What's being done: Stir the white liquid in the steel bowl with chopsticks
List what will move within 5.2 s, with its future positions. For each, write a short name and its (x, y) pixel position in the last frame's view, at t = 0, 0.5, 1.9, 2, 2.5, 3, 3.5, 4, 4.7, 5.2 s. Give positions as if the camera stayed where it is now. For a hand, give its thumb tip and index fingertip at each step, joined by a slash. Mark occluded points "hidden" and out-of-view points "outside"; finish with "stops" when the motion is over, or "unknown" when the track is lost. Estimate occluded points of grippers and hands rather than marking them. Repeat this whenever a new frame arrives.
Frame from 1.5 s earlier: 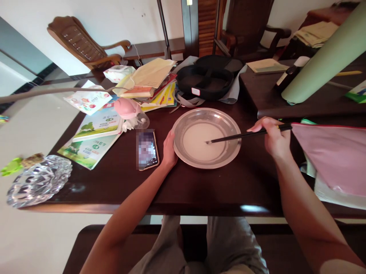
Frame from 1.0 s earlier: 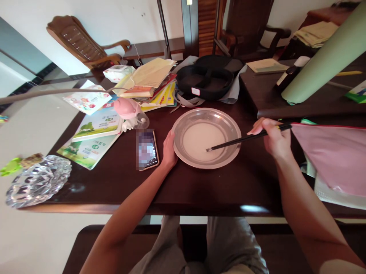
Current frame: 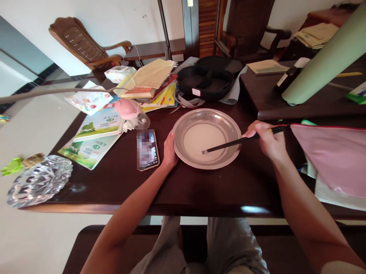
pair of black chopsticks: (244, 140) (241, 140) (246, 139) (233, 140) (232, 139) (231, 139) (230, 139) (232, 138) (250, 135) (248, 135)
right hand: (254, 125)/(248, 138) (252, 125)/(245, 137) (257, 124)/(249, 137) (246, 129)/(239, 138) (242, 131)/(236, 139) (243, 131)/(237, 138) (242, 131)/(236, 139) (243, 131)/(236, 139) (258, 122)/(249, 134) (258, 122)/(249, 133)

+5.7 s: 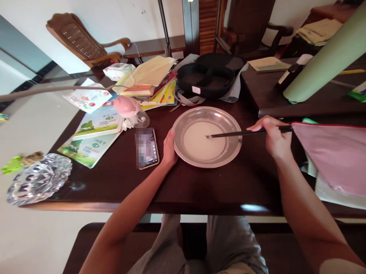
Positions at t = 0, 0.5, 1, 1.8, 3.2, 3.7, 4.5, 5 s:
pair of black chopsticks: (249, 133) (251, 133) (252, 134) (233, 135) (232, 136) (229, 136) (244, 138) (240, 140)
right hand: (259, 120)/(249, 132) (260, 120)/(250, 132) (261, 119)/(251, 132) (244, 128)/(237, 137) (242, 130)/(234, 137) (239, 132)/(233, 138) (255, 124)/(245, 138) (251, 126)/(243, 139)

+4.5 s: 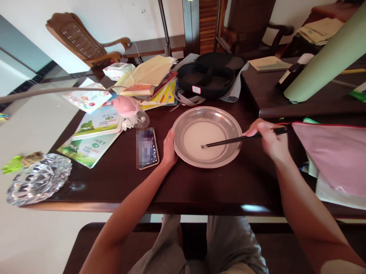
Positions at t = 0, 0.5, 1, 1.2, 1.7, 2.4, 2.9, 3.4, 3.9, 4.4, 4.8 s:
pair of black chopsticks: (244, 139) (241, 140) (240, 140) (235, 134) (236, 134) (243, 139) (239, 139) (238, 139) (240, 139) (237, 139) (247, 138)
right hand: (255, 124)/(246, 138) (251, 126)/(243, 139) (251, 126)/(243, 140) (246, 127)/(238, 136) (246, 127)/(238, 136) (253, 125)/(245, 138) (250, 127)/(240, 138) (250, 126)/(241, 138) (250, 126)/(242, 139) (249, 127)/(241, 139) (258, 123)/(249, 137)

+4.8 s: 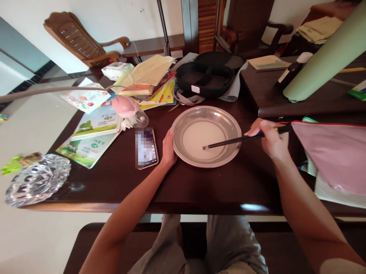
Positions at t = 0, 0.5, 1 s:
pair of black chopsticks: (246, 138) (237, 140) (233, 139)
left hand: (174, 129)/(179, 126) (174, 128)/(179, 126) (157, 129)/(155, 120)
right hand: (257, 123)/(248, 137) (249, 125)/(241, 139) (245, 128)/(237, 139)

